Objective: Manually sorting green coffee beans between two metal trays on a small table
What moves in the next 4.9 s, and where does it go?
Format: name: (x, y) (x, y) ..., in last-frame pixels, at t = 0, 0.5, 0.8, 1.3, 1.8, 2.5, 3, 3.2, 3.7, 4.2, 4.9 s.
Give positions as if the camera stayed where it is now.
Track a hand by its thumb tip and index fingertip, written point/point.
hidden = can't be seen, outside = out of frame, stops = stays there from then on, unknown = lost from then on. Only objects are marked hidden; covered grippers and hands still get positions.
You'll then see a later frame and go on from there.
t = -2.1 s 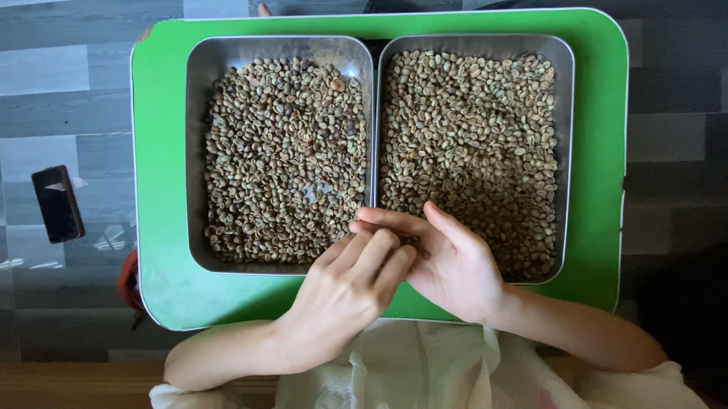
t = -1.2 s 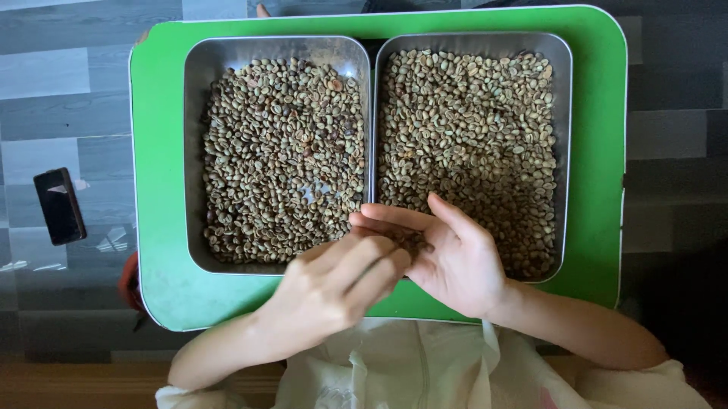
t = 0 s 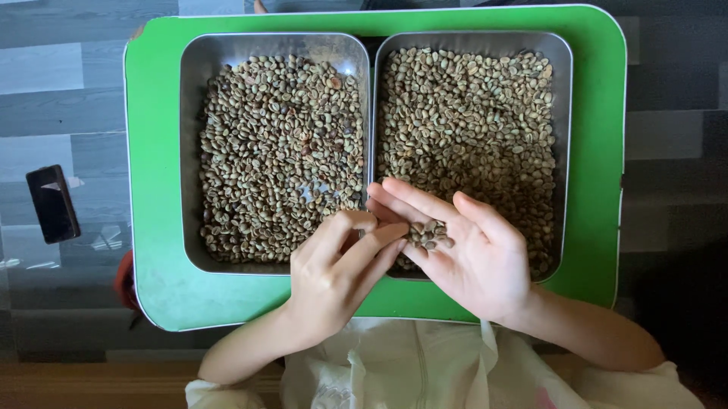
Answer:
left hand: (397, 241)/(396, 227) (354, 241)/(357, 229) (376, 258)/(384, 242) (414, 257)/(417, 242) (427, 245)/(422, 224) (415, 224)/(416, 223) (407, 222)/(405, 229) (387, 223)/(389, 212) (311, 219)/(311, 218) (348, 244)/(363, 226) (344, 215)/(337, 162)
right hand: (457, 195)/(388, 184) (454, 198)/(385, 189) (447, 202)/(377, 192) (449, 200)/(382, 191) (449, 200)/(384, 184) (447, 195)/(380, 189) (448, 192)/(379, 188) (466, 178)/(403, 170) (436, 210)/(419, 202) (407, 237)/(387, 235) (414, 225)/(395, 221)

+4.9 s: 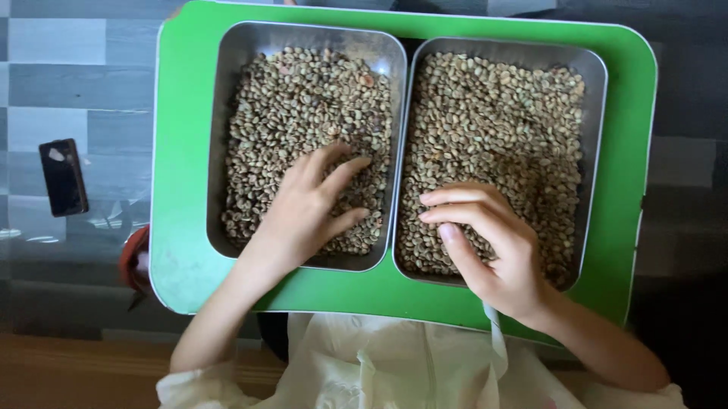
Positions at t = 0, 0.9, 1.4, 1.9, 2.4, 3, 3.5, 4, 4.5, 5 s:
handful of green coffee beans: hidden hidden hidden (262, 136) (271, 207) (351, 222) (356, 213) (358, 210) (370, 224) (363, 221)
left hand: (366, 211)/(365, 158) (312, 164)/(323, 110) (313, 169)/(334, 144) (264, 114)/(267, 110) (253, 174)/(255, 200) (338, 189)/(366, 165) (341, 189)/(377, 149) (343, 186)/(377, 147) (362, 194)/(372, 187) (352, 193)/(394, 159)
right hand: (447, 225)/(425, 220) (433, 229)/(414, 228) (426, 234)/(407, 234) (423, 236)/(402, 239) (425, 234)/(402, 238) (412, 247)/(392, 240) (361, 247)/(351, 235) (369, 236)/(354, 236) (356, 169)/(329, 155) (408, 219)/(397, 230)

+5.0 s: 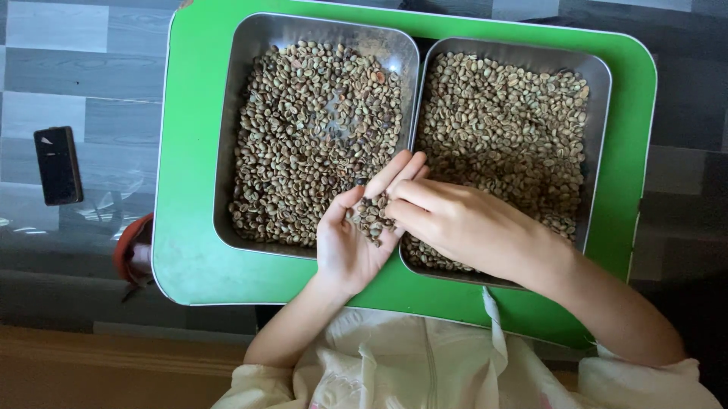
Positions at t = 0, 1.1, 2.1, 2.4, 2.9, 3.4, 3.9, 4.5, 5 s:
handful of green coffee beans: (373, 216) (371, 227) (374, 227) (369, 219) (358, 218) (359, 216) (358, 218) (369, 215) (361, 222)
left hand: (363, 187)/(405, 156) (367, 192)/(394, 174) (357, 190)/(369, 196) (353, 184)/(371, 184) (348, 184)/(391, 148) (349, 183)/(392, 148) (351, 185)/(394, 150) (360, 187)/(385, 156) (356, 188)/(403, 155)
right hand: (418, 214)/(408, 225) (393, 202)/(374, 201) (366, 206)/(360, 197) (377, 186)/(366, 186) (391, 227)/(368, 220) (417, 212)/(390, 217) (400, 218)/(384, 224) (400, 154)/(370, 154) (390, 204)/(352, 198)

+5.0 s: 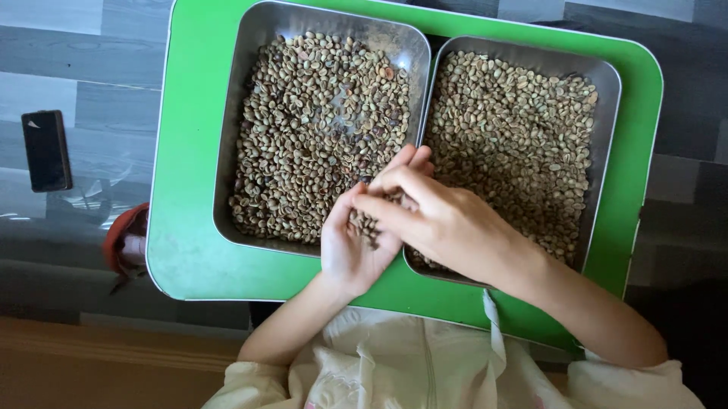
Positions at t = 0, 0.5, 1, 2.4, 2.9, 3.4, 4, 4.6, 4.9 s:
handful of green coffee beans: hidden hidden hidden hidden hidden hidden hidden (296, 191) (338, 210)
left hand: (364, 185)/(411, 154) (366, 182)/(407, 151) (378, 184)/(423, 164) (411, 242)/(437, 211) (303, 114)/(313, 71) (325, 83)/(341, 40) (277, 98)/(330, 67) (294, 155)/(287, 177) (334, 189)/(329, 195)
right hand: (398, 203)/(360, 195) (382, 222)/(352, 208) (383, 218)/(376, 208) (535, 246)/(506, 184) (530, 243)/(507, 182) (524, 240)/(502, 180) (518, 238)/(497, 176) (499, 233)/(481, 175) (492, 238)/(473, 184)

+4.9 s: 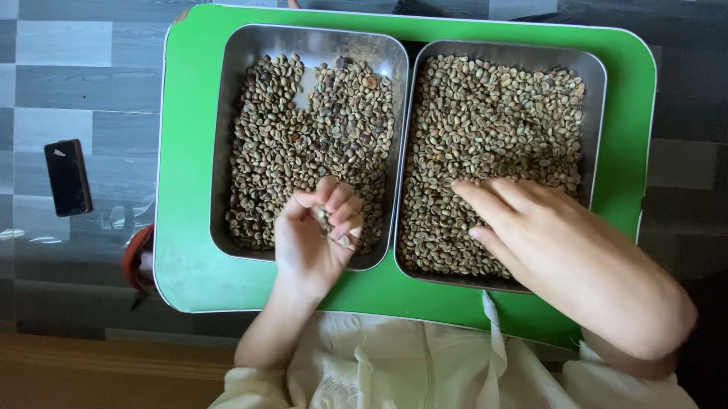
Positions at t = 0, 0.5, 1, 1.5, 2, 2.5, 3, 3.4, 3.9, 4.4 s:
handful of green coffee beans: (324, 220) (343, 213) (343, 213) (345, 211) (349, 217) (347, 220) (349, 220) (346, 227) (349, 232) (353, 239)
left hand: (319, 200)/(315, 206) (318, 188)/(349, 145) (320, 193)/(355, 147) (324, 190)/(357, 147) (329, 190)/(364, 152) (324, 192)/(358, 149) (325, 193)/(360, 151) (325, 193)/(363, 155) (331, 194)/(368, 155) (338, 194)/(383, 159)
right hand: (475, 240)/(454, 187) (445, 247)/(390, 217) (380, 233)/(348, 228) (368, 230)/(361, 245) (382, 201)/(362, 161) (364, 205)/(356, 188) (384, 196)/(375, 142) (375, 220)/(347, 209) (381, 213)/(341, 203) (365, 211)/(345, 216)

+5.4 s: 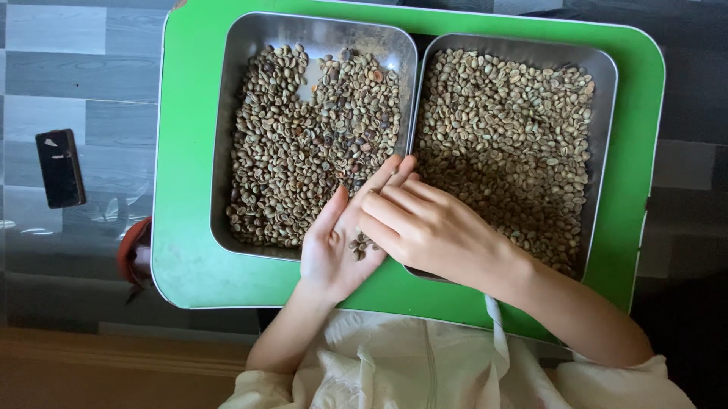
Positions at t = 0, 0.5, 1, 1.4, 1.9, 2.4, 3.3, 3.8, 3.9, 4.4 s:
handful of green coffee beans: (363, 242) (366, 239) (361, 221) (356, 220) (365, 231) (381, 243) (386, 244) hidden hidden hidden
left hand: (345, 186)/(396, 161) (353, 191)/(406, 166) (338, 186)/(386, 155) (332, 189)/(376, 152) (361, 196)/(412, 174) (393, 244)/(411, 204) (385, 226)/(409, 201) (495, 253)/(502, 234) (493, 254)/(493, 243) (319, 222)/(302, 168)
right hand: (383, 205)/(370, 215) (371, 234)/(360, 221) (400, 236)/(394, 239) (390, 223)/(380, 235) (386, 236)/(383, 221) (418, 229)/(400, 230) (424, 227)/(388, 223) (483, 193)/(449, 195) (484, 195)/(451, 199) (501, 202)/(473, 193)

